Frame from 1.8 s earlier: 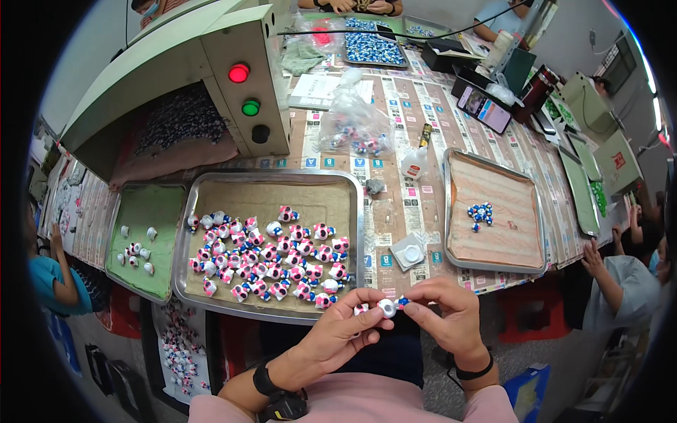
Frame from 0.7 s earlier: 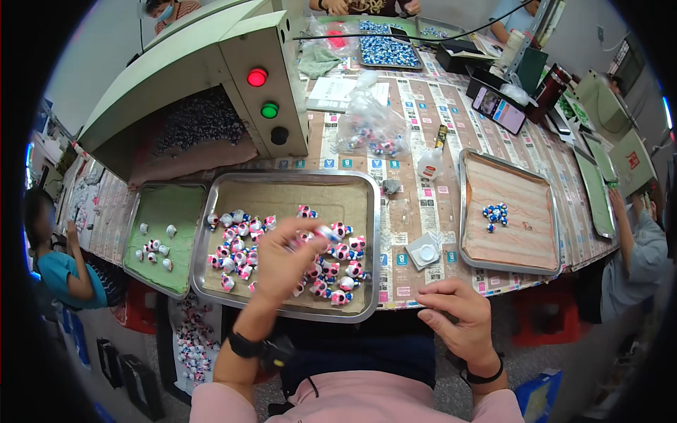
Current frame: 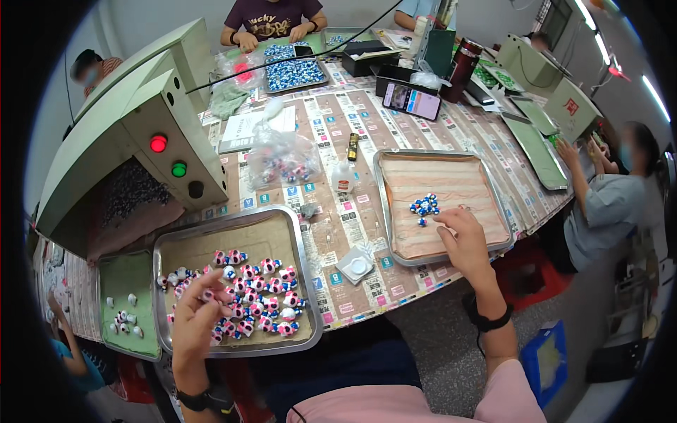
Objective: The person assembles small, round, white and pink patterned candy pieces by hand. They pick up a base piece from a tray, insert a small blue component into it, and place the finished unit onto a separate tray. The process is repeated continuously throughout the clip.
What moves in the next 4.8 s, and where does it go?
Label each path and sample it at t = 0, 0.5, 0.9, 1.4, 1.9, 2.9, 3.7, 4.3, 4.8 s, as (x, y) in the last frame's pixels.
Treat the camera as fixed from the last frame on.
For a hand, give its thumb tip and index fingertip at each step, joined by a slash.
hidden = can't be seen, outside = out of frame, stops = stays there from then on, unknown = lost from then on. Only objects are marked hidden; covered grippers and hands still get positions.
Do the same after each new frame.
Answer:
white and pink round piece: hidden (309, 323) (321, 329) (323, 328) (325, 324) (336, 332) (251, 258) stops
small blue component: (422, 222) (410, 248) (378, 279) (358, 264) (349, 296) (342, 330) (287, 283) (255, 252) (255, 252)
white and pink round piece: hidden (295, 348) (302, 355) hidden hidden (309, 345) (304, 335) (299, 326) (323, 324)
small blue component: hidden hidden hidden hidden hidden hidden hidden (434, 214) (389, 273)
left hand: (217, 302)/(220, 275) (299, 320)/(315, 303) (307, 326)/(326, 315) (310, 328)/(328, 314) (324, 329)/(330, 310) (336, 338)/(341, 317) (255, 263)/(250, 247) (301, 325)/(311, 319) (309, 325)/(324, 308)
right hand: (444, 228)/(439, 219) (413, 253)/(409, 241) (385, 282)/(378, 271) (369, 265)/(368, 259) (362, 298)/(358, 288) (352, 331)/(346, 318) (437, 236)/(434, 225) (437, 222)/(436, 211) (395, 277)/(389, 267)

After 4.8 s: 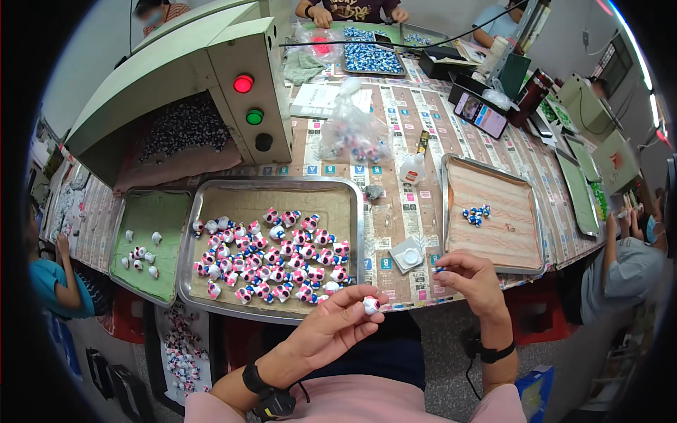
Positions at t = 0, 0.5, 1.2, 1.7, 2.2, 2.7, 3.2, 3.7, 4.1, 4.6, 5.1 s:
white and pink round piece: (370, 305) (368, 318) (379, 310) (383, 313) (375, 327) (294, 303) hidden hidden hidden hidden hidden
small blue component: (438, 270) (416, 255) (405, 288) (393, 315) (386, 329) (303, 304) hidden hidden hidden hidden hidden
left hand: (357, 302)/(374, 289) (364, 318)/(370, 306) (372, 315)/(380, 300) (381, 321)/(384, 304) (371, 332)/(373, 316) (292, 309)/(289, 295) (165, 265)/(134, 237) (155, 246)/(154, 235) (114, 245)/(122, 236) (151, 229)/(169, 221) (335, 268)/(360, 270)
right hand: (442, 275)/(438, 265) (423, 260)/(421, 252) (413, 291)/(411, 279) (400, 321)/(398, 308) (393, 335)/(390, 322) (411, 315)/(410, 303) (414, 313)/(413, 304) (426, 309)/(425, 300) (498, 241)/(498, 233) (485, 217)/(485, 213) (489, 216)/(490, 211)

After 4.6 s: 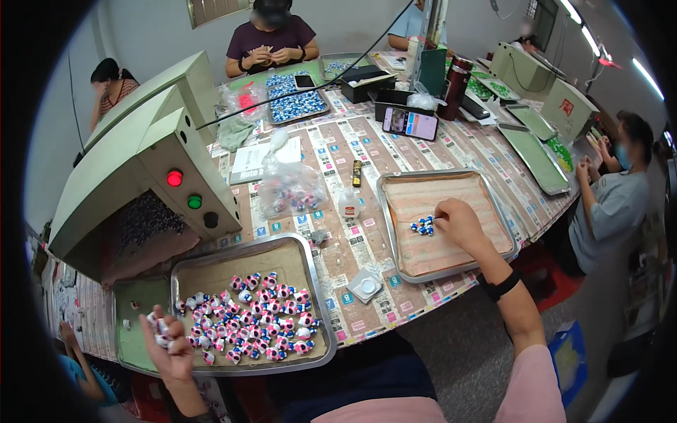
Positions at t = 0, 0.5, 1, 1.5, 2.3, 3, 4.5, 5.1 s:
white and pink round piece: hidden (312, 324) (336, 331) (341, 341) (353, 337) (331, 357) hidden hidden
small blue component: hidden (444, 216) (405, 284) (374, 282) (361, 334) (342, 356) hidden hidden
small blue component: hidden hidden hidden hidden hidden hidden (427, 247) (392, 283)
left hand: (144, 315)/(156, 306) (297, 316)/(322, 311) (321, 329)/(334, 318) (335, 347)/(348, 328) (354, 344)/(357, 327) (329, 364)/(329, 347) (343, 348)/(358, 327) (338, 346)/(348, 327)
right hand: (442, 221)/(440, 217) (445, 219)/(445, 213) (408, 289)/(404, 280) (381, 285)/(377, 278) (370, 339)/(365, 326) (359, 360)/(353, 344) (429, 249)/(426, 244) (393, 289)/(389, 279)

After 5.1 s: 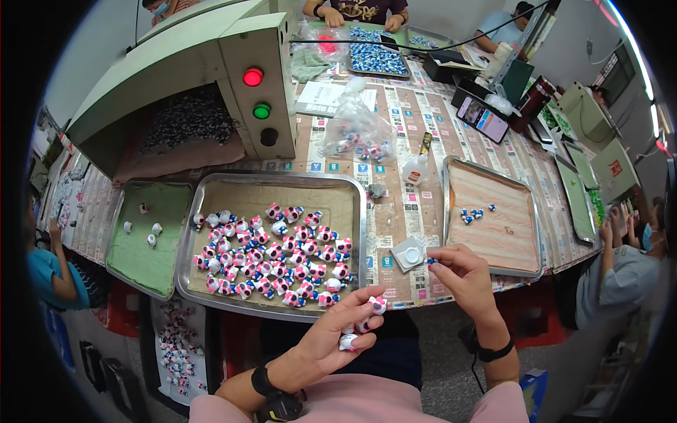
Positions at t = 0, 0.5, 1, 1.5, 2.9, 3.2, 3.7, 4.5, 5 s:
white and pink round piece: (377, 306) (376, 308) (382, 302) (389, 307) hidden (252, 207) stops
small blue component: (431, 261) (414, 250) (410, 279) (398, 306) hidden (261, 205) stops
white and pink round piece: hidden hidden hidden hidden hidden (300, 266) (361, 299) (366, 313) (378, 306)
small blue component: hidden hidden hidden hidden hidden (476, 216) (435, 269) (413, 253) (413, 272)
white and pink round piece: hidden hidden hidden hidden hidden (282, 292) (347, 328) (342, 333) hidden
left hand: (368, 309)/(381, 291) (369, 308)/(382, 298) (374, 305)/(386, 293) (385, 315)/(390, 297) (220, 209)/(222, 193) (292, 253)/(300, 242) (353, 280)/(383, 281) (356, 307)/(372, 295) (370, 311)/(382, 293)
right hand: (433, 267)/(432, 256) (420, 257)/(417, 249) (415, 284)/(412, 272) (404, 312)/(402, 297) (485, 229)/(483, 213) (482, 225)/(478, 214) (440, 272)/(435, 262) (419, 258)/(417, 252) (420, 278)/(419, 268)

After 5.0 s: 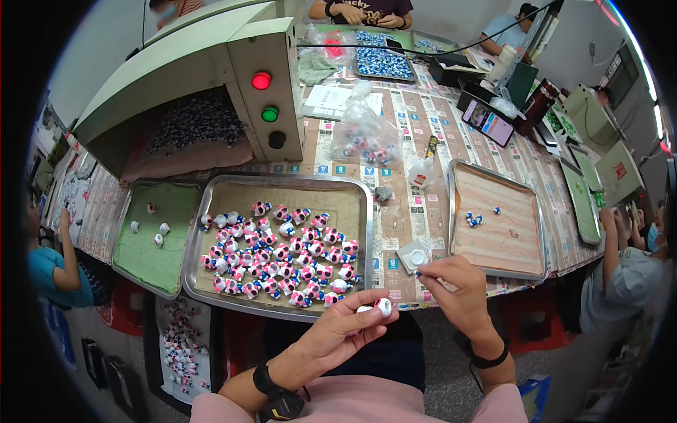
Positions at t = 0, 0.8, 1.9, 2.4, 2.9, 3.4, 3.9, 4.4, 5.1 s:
white and pink round piece: (383, 307) (394, 312) (335, 217) stops
small blue component: (418, 274) (404, 312) (345, 220) (343, 214) stops
white and pink round piece: (364, 310) (372, 314) (316, 219) (359, 291) (377, 303) (380, 308) (393, 304) (396, 308) (271, 224)
small blue component: hidden hidden (477, 220) (460, 252) (429, 264) (420, 258) (408, 297) (405, 309) hidden
left hand: (375, 311)/(387, 294) (392, 320)/(395, 301) (333, 228)/(338, 210) (352, 291)/(367, 276) (371, 304)/(384, 291) (373, 308)/(387, 297) (384, 306)/(397, 293) (387, 310)/(398, 297) (272, 228)/(274, 217)
right hand: (425, 280)/(424, 270) (409, 317)/(409, 304) (482, 227)/(479, 215) (462, 255)/(459, 245) (433, 268)/(431, 259) (425, 264)/(424, 253) (415, 305)/(413, 292) (411, 315)/(411, 301) (444, 293)/(444, 278)

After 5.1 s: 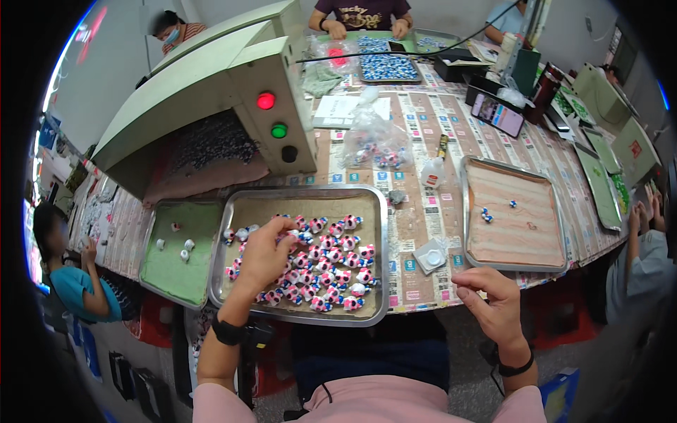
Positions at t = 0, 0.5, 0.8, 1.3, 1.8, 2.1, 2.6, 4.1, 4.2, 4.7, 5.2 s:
white and pink round piece: hidden hidden (357, 293) (392, 305) (399, 314) (400, 313) (404, 310) hidden hidden hidden hidden
small blue component: (512, 204) (512, 204) (511, 205) (456, 271) (432, 256) (432, 259) (414, 306) hidden hidden hidden hidden
left hand: (291, 238)/(292, 228) (292, 251)/(290, 234) (363, 296)/(370, 285) (387, 309)/(401, 291) (386, 312)/(404, 300) (391, 312)/(407, 298) (396, 312)/(408, 300) (194, 254)/(163, 233) (188, 250)/(154, 229) (197, 242)/(192, 233) (169, 235)/(176, 228)
right hand: (459, 291)/(458, 276) (520, 214)/(517, 203) (510, 211)/(507, 203) (458, 275)/(453, 267) (439, 262)/(438, 254) (440, 263)/(439, 255) (421, 311)/(419, 297) (436, 306)/(433, 295) (436, 307)/(434, 297) (438, 308)/(435, 298) (496, 228)/(494, 221)

